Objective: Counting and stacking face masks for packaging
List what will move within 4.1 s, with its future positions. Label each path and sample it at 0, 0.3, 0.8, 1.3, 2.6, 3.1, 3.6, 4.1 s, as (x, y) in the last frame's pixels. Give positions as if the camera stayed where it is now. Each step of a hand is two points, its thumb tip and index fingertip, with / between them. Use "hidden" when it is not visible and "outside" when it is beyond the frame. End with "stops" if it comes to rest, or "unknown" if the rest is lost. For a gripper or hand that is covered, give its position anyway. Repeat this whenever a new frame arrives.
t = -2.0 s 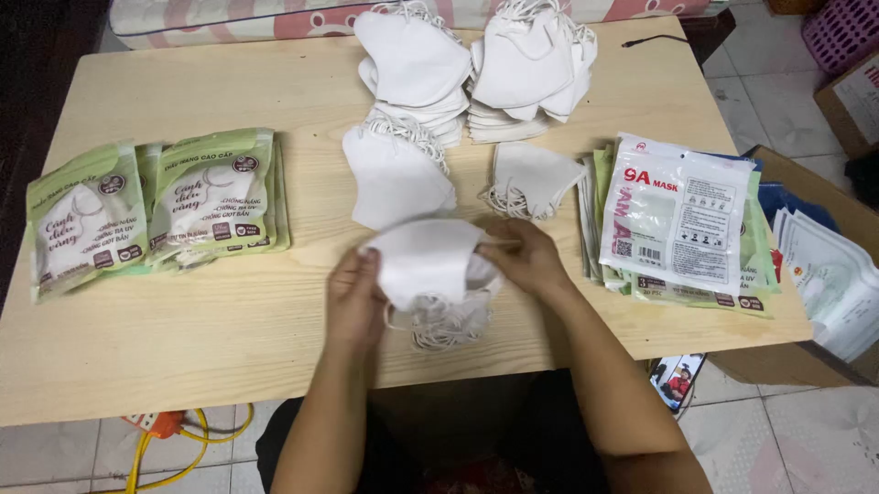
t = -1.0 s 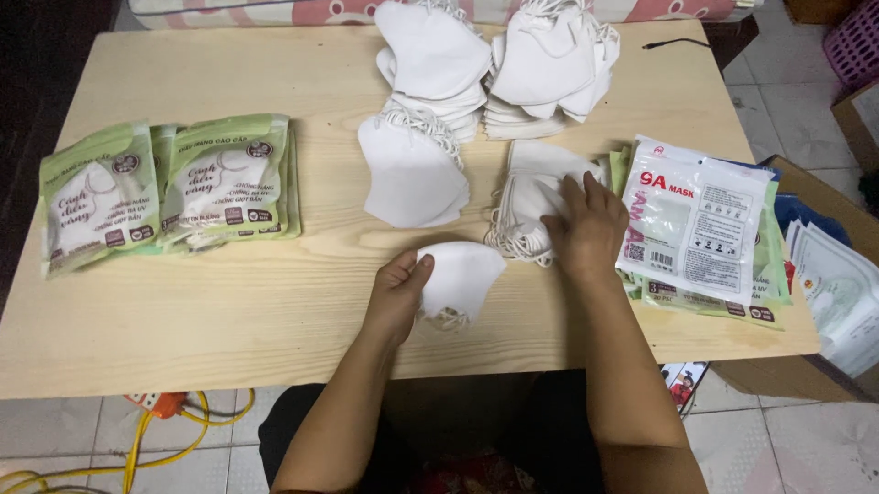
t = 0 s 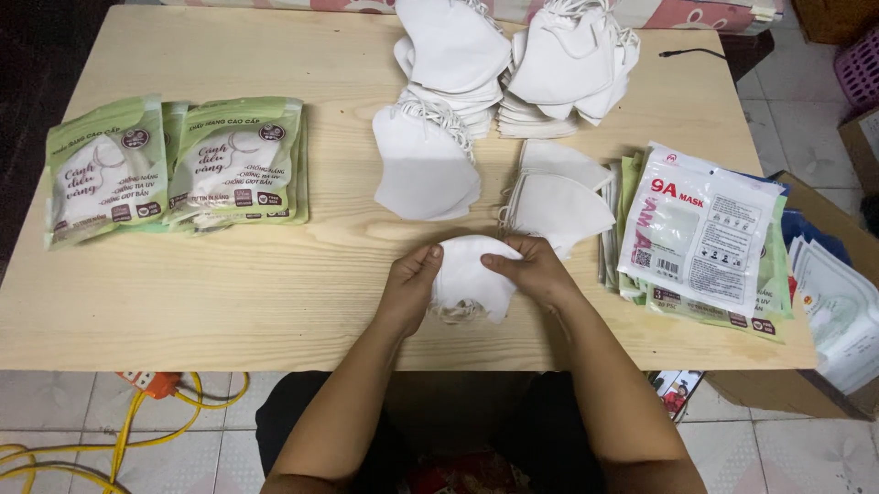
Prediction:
white face mask: (560, 210) (560, 210) (560, 210) (547, 208) (474, 281) stops
left hand: (438, 250)/(454, 245) (448, 256)/(456, 240) (452, 263)/(459, 243) (448, 261)/(458, 244) (456, 260)/(458, 241) (449, 260)/(457, 239) (443, 260)/(455, 238) (440, 261)/(461, 250)
right hand: (474, 258)/(484, 260) (476, 262)/(483, 246) (470, 261)/(462, 241) (560, 222)/(585, 188) (485, 261)/(489, 250) (466, 276)/(470, 249) (552, 224)/(578, 192) (562, 218)/(574, 204)

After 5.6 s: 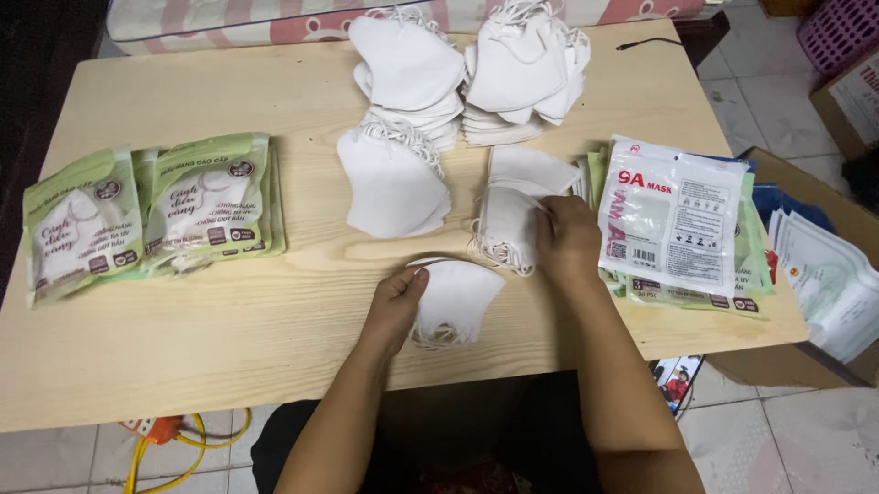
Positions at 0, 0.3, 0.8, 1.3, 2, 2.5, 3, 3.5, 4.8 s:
white face mask: (514, 220) (497, 259) (457, 292) (459, 294) (458, 294) hidden hidden hidden hidden
white face mask: hidden (526, 209) (526, 209) (526, 209) (515, 214) (497, 255) (455, 292) (463, 293) hidden
white face mask: hidden hidden hidden hidden hidden hidden (528, 212) (514, 214) (462, 293)
right hand: (537, 215)/(541, 203) (517, 241)/(520, 227) (470, 267)/(471, 257) (533, 227)/(552, 188) (534, 229)/(547, 199) (510, 233)/(518, 217) (471, 267)/(474, 258) (526, 228)/(545, 193) (470, 266)/(475, 254)

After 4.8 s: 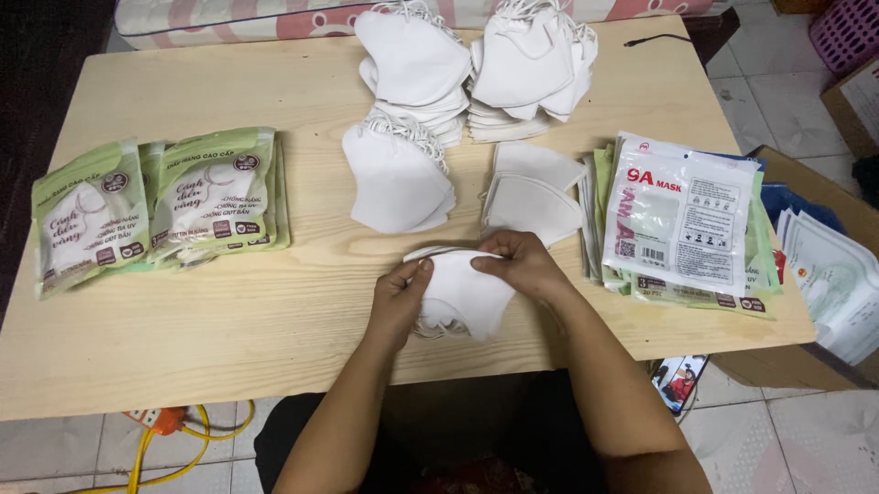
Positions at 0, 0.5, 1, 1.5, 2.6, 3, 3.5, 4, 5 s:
stack of white face masks: (460, 291) (454, 285) (458, 290) (463, 289) (455, 288) (444, 290) (442, 292) (446, 296) (455, 296)
white face mask: (533, 209) (527, 220) (462, 285) (464, 290) hidden hidden hidden hidden hidden
white face mask: hidden hidden (526, 209) (526, 209) (523, 210) (479, 265) (471, 267) (466, 273) hidden
left hand: (428, 262)/(437, 258) (411, 258)/(420, 253) (415, 253)/(432, 254) (440, 277)/(399, 222) (430, 276)/(441, 266) (407, 253)/(434, 255) (414, 256)/(428, 260) (429, 258)/(438, 261) (439, 273)/(439, 253)
right hand: (474, 262)/(479, 251) (562, 205)/(558, 199) (479, 251)/(476, 246) (538, 224)/(551, 191) (563, 200)/(564, 192) (500, 247)/(502, 230) (498, 243)/(501, 234) (492, 242)/(495, 232) (494, 299)/(469, 274)

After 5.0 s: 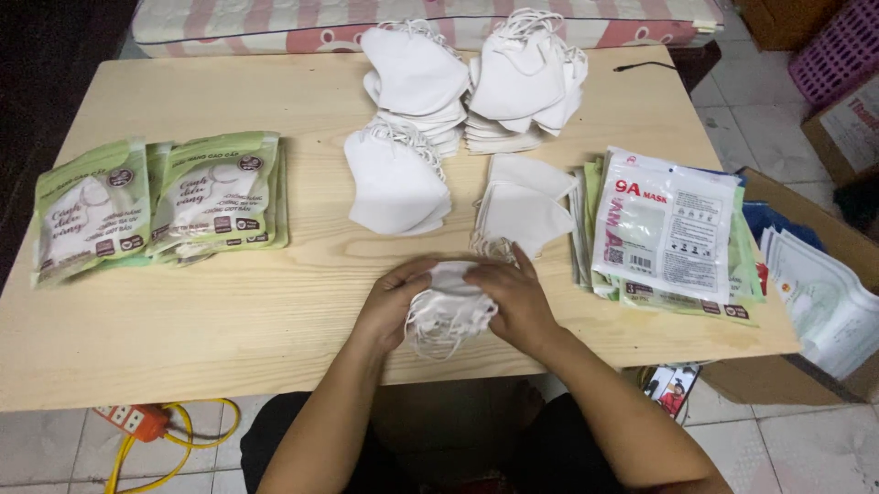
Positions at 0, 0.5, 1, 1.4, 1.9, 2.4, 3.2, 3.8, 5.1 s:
stack of white face masks: (450, 299) (458, 295) (469, 284) (470, 301) (460, 291) (463, 277) (419, 310) (423, 310) (431, 308)
left hand: (435, 277)/(436, 258) (406, 259)/(427, 260) (414, 264)/(435, 245) (402, 251)/(427, 258) (441, 286)/(439, 268) (423, 267)/(405, 238) (389, 247)/(418, 284) (396, 251)/(432, 280) (404, 251)/(444, 266)
right hand: (488, 304)/(465, 277) (467, 303)/(471, 266) (468, 299)/(478, 268) (478, 297)/(481, 272) (517, 266)/(514, 240) (471, 288)/(482, 265) (439, 323)/(430, 299) (443, 306)/(429, 288) (455, 299)/(445, 260)

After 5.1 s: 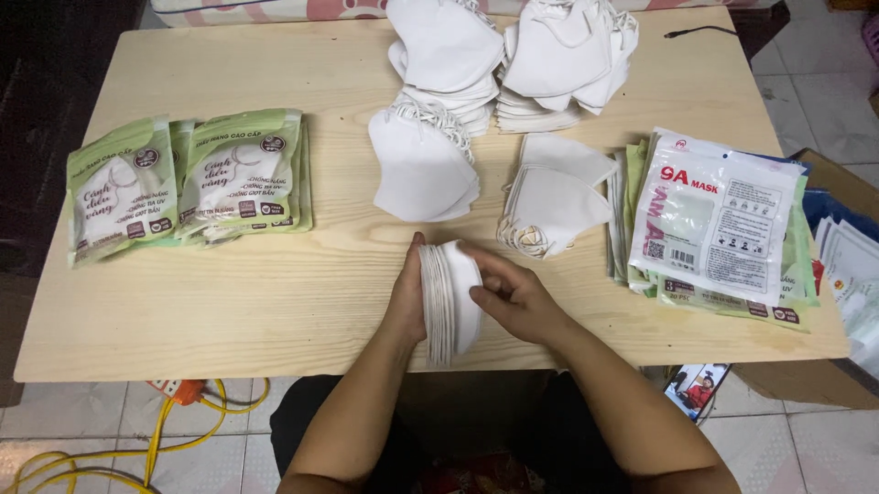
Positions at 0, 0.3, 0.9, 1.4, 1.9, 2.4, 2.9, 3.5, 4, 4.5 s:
left hand: (423, 238)/(464, 254) (423, 240)/(462, 254) (427, 236)/(465, 251) (424, 236)/(459, 251) (431, 236)/(464, 251) (429, 234)/(466, 253) (432, 234)/(465, 253) (439, 232)/(472, 249) stops
right hand: (475, 292)/(465, 252) (458, 310)/(455, 269) (451, 322)/(451, 272) (452, 314)/(453, 267) (461, 300)/(457, 269) (466, 298)/(457, 272) (457, 308)/(458, 273) (464, 308)/(463, 271) (465, 309)/(466, 270) (483, 290)/(465, 254)

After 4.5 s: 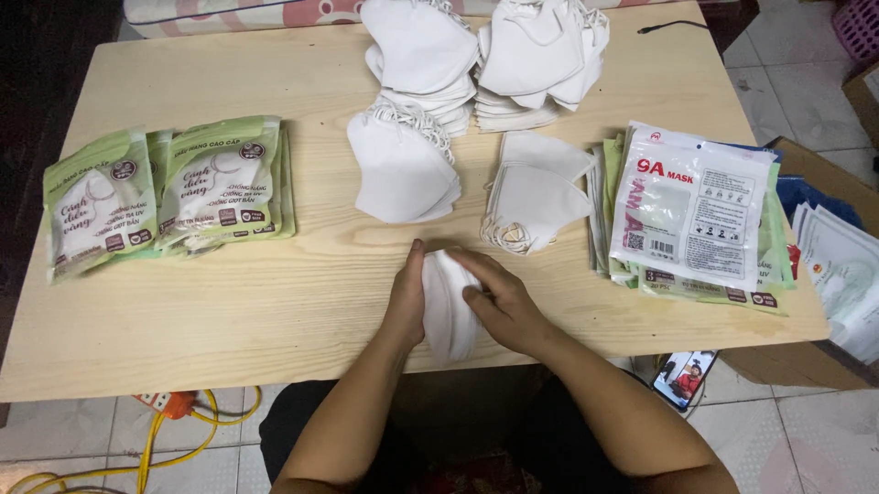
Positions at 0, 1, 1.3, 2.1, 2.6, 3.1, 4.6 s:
stack of white face masks: (449, 303) (551, 167) (442, 237) (468, 262) (508, 294) (469, 276) (482, 291)
white 9A mask bag: (691, 206) (691, 206) (691, 206) (691, 206) (691, 206) (698, 220) (311, 326)
left hand: (424, 237)/(452, 256) (434, 254)/(437, 249) (450, 264)/(453, 248) (460, 293)/(463, 268) (534, 263)/(529, 248) (699, 176)/(701, 154) (322, 335)/(325, 330)
right hand: (467, 287)/(449, 251) (567, 226)/(587, 185) (501, 260)/(480, 227) (496, 275)/(498, 242) (500, 281)/(496, 261) (520, 250)/(499, 237) (501, 275)/(495, 261)

